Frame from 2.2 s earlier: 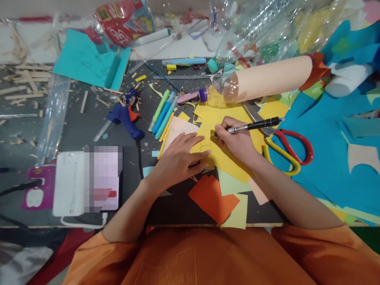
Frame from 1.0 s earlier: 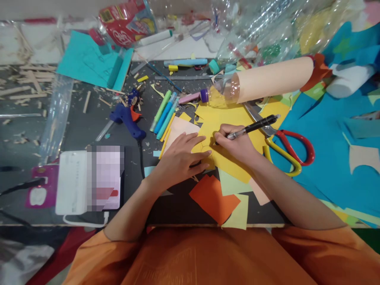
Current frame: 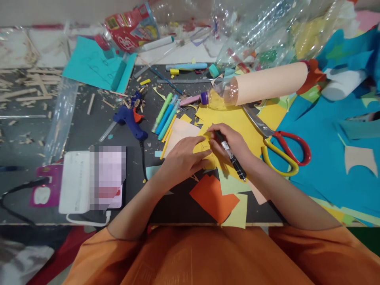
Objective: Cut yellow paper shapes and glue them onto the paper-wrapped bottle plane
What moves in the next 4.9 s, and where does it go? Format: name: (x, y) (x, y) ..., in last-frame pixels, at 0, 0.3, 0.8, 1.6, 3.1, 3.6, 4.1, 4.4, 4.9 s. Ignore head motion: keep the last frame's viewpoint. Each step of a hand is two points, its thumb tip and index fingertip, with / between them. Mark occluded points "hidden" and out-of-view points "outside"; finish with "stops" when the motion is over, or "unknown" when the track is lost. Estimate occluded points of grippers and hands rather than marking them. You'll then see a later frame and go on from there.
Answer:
black pen: (230, 154) (244, 149) (222, 148) stops
small yellow paper piece with drawn outline: (204, 150) (206, 147) (185, 132) (185, 137) (178, 143) (180, 147) (181, 148) (181, 148) (182, 143)
scissors with red and yellow handles: (270, 139) (270, 139) (270, 139) (265, 142) (250, 169) (240, 180) (236, 181) stops
left hand: (207, 160)/(211, 154) (206, 150)/(194, 145) (191, 133)/(183, 136) (197, 141)/(185, 136) (195, 145)/(196, 160) (201, 143)/(205, 158) (204, 147)/(206, 159) (205, 148)/(205, 161) (202, 147)/(203, 157)
right hand: (211, 141)/(206, 135) (213, 138)/(214, 129) (265, 145)/(255, 131) (273, 161)/(267, 139) (266, 166)/(248, 185) (243, 190)/(225, 184) (244, 187)/(226, 188) (243, 186)/(223, 186) (243, 187)/(221, 179)

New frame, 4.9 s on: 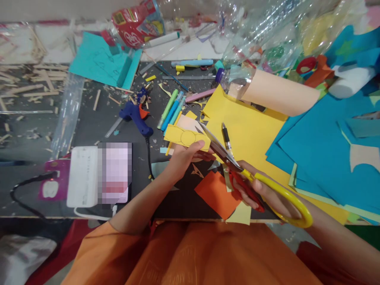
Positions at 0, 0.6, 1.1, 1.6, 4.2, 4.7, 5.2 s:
small yellow paper piece with drawn outline: (188, 139) (188, 135) (190, 132) (192, 131) (203, 137) stops
right hand: (250, 181)/(226, 175) (249, 183)/(228, 177) (249, 185)/(229, 178) (258, 188)/(234, 184) unknown

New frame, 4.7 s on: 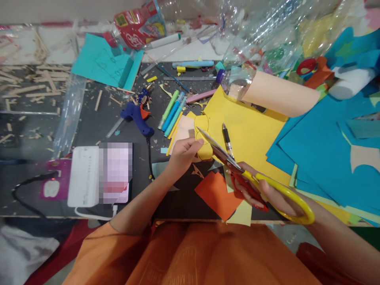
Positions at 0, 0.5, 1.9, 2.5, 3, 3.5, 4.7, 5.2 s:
left hand: (208, 140)/(205, 154) (213, 142)/(213, 159) (213, 148)/(210, 165) (210, 147)/(208, 162) (207, 140)/(205, 154) (207, 140)/(206, 154) (205, 139)/(203, 151) (204, 137)/(203, 148)
right hand: (261, 182)/(233, 183) (259, 177)/(232, 181) (259, 181)/(230, 173) (259, 184)/(233, 174) (264, 190)/(234, 182) (256, 183)/(226, 181) (257, 187)/(231, 180) unknown

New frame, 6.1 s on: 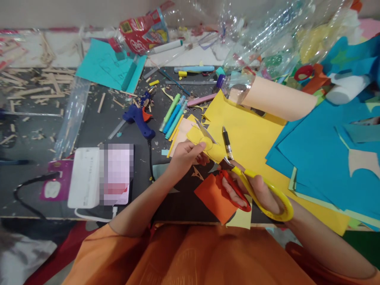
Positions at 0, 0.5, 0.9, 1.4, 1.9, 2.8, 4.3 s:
small yellow paper piece with drawn outline: (206, 145) (206, 144) (206, 144) (207, 145) (206, 146) (195, 140) (209, 144)
scissors with red and yellow handles: (237, 171) (236, 170) (239, 170) (244, 171) (248, 172) hidden (265, 146)
left hand: (208, 142)/(205, 159) (212, 144)/(206, 162) (210, 143)/(206, 159) (209, 144)/(204, 156) (210, 143)/(203, 156) (201, 136)/(193, 134) (204, 139)/(196, 132)
right hand: (259, 177)/(224, 177) (255, 179)/(225, 180) (253, 179)/(224, 177) (254, 179)/(227, 174) (258, 185)/(232, 175) unknown

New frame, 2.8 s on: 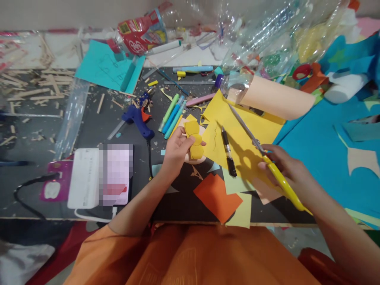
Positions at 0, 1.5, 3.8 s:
small yellow paper piece with drawn outline: (194, 140) (208, 144) (192, 138)
left hand: (199, 136)/(192, 134) (203, 139)/(194, 132) (205, 141)/(207, 150)

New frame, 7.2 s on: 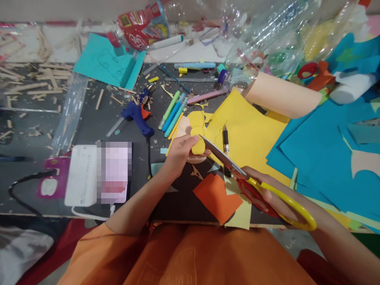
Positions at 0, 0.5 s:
scissors with red and yellow handles: (249, 180) (243, 174)
right hand: (262, 192)/(238, 190) (273, 180)/(231, 185)

